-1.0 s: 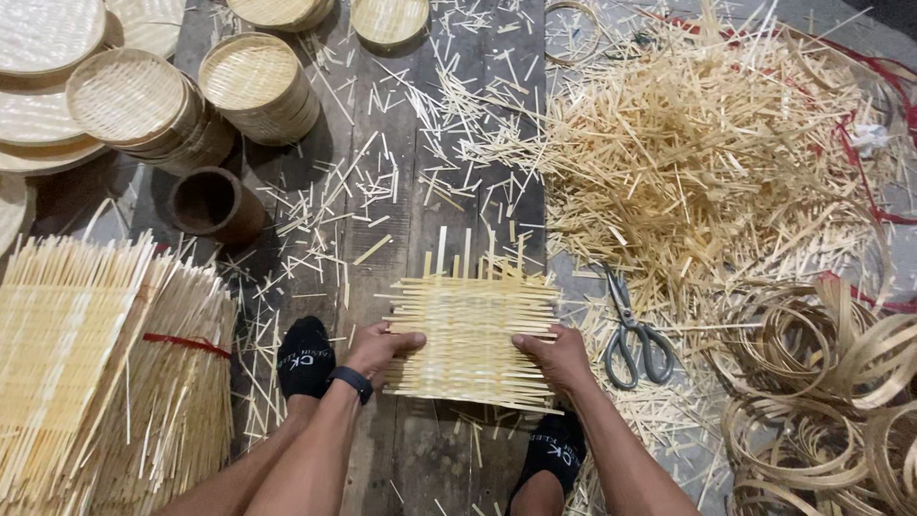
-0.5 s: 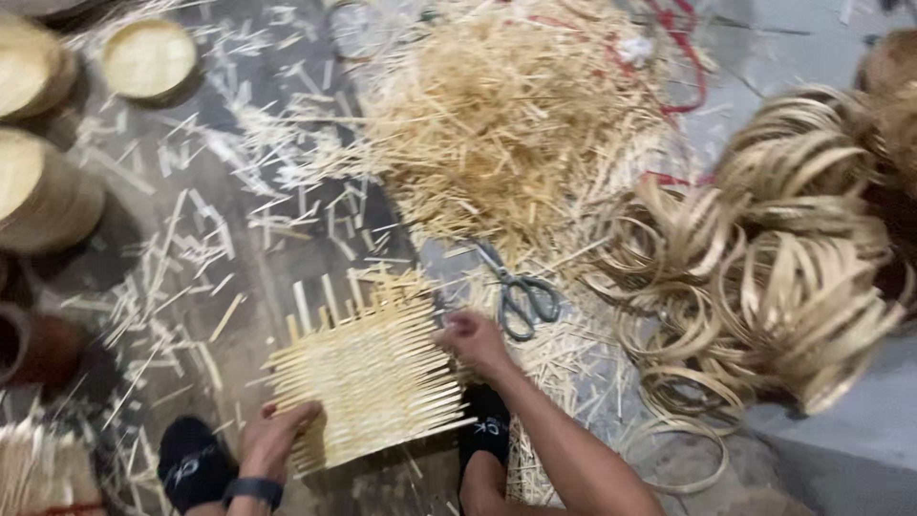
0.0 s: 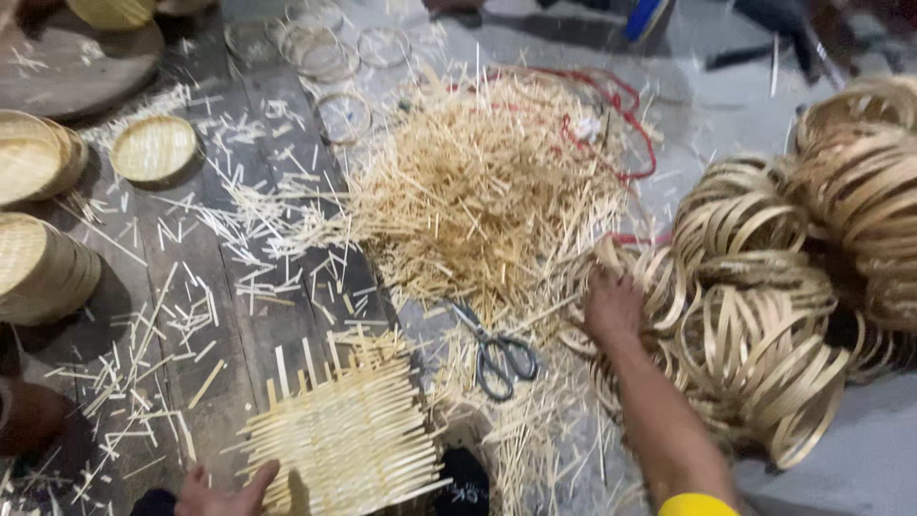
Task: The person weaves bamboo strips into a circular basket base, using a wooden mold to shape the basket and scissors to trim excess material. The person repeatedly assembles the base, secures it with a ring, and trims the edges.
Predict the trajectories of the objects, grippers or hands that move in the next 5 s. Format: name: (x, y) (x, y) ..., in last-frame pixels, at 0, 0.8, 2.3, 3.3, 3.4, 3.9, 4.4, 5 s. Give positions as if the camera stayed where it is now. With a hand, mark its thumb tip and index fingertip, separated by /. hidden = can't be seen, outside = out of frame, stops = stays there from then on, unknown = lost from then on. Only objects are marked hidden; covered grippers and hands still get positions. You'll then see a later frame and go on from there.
square woven bamboo mat: (344, 437) (314, 468) stops
thin bamboo ring: hidden hidden outside outside outside (281, 463) (318, 493) (319, 455)
left hand: (268, 464)/(189, 469) (361, 448)/(333, 417) (246, 471)/outside (225, 452)/(239, 484) (223, 452)/(218, 484) (179, 448)/(203, 472) (240, 447)/(250, 479) (245, 455)/(249, 459)
right hand: (584, 294)/(593, 267) (674, 295)/(658, 275) outside (353, 418)/(354, 452) (344, 415)/(368, 451) (364, 407)/(343, 429) (359, 406)/(353, 434) (366, 419)/(373, 406)

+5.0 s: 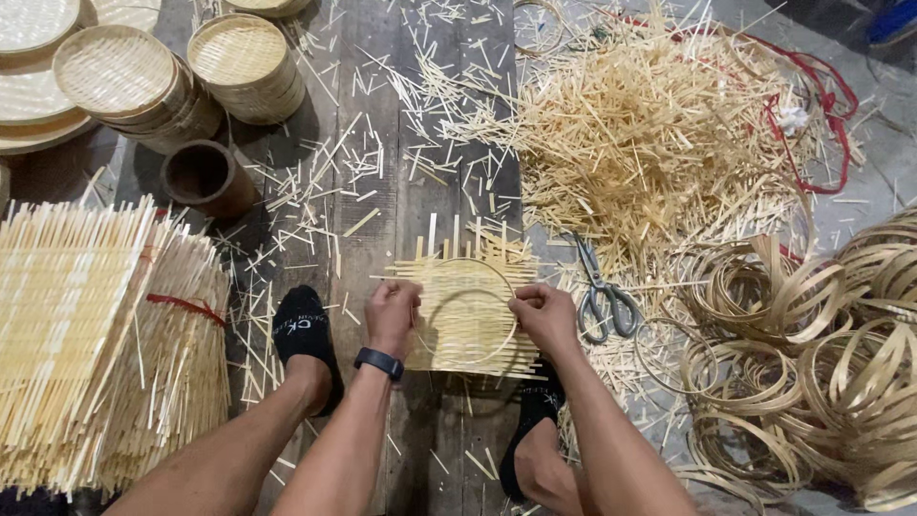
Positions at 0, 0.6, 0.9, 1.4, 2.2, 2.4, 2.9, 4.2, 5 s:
square woven bamboo mat: (464, 312) (464, 312) (464, 312) (464, 312) (514, 293) (518, 294) (514, 294) (480, 306) (493, 304)
thin bamboo ring: (464, 311) (460, 313) (461, 315) (460, 318) (487, 315) (490, 314) (490, 315) (474, 326) (481, 312)
left hand: (414, 283)/(413, 288) (416, 301)/(410, 300) (417, 305)/(410, 304) (415, 310)/(408, 307) (474, 279)/(476, 272) (472, 284)/(475, 278) (473, 283)/(477, 276) (468, 280)/(456, 292) (473, 294)/(470, 275)
right hand: (511, 302)/(516, 296) (504, 302)/(508, 297) (503, 305)/(508, 298) (504, 310)/(510, 307) (459, 331)/(467, 305) (460, 312)/(466, 299) (461, 320)/(464, 303) (478, 280)/(479, 280) (615, 250)/(632, 259)

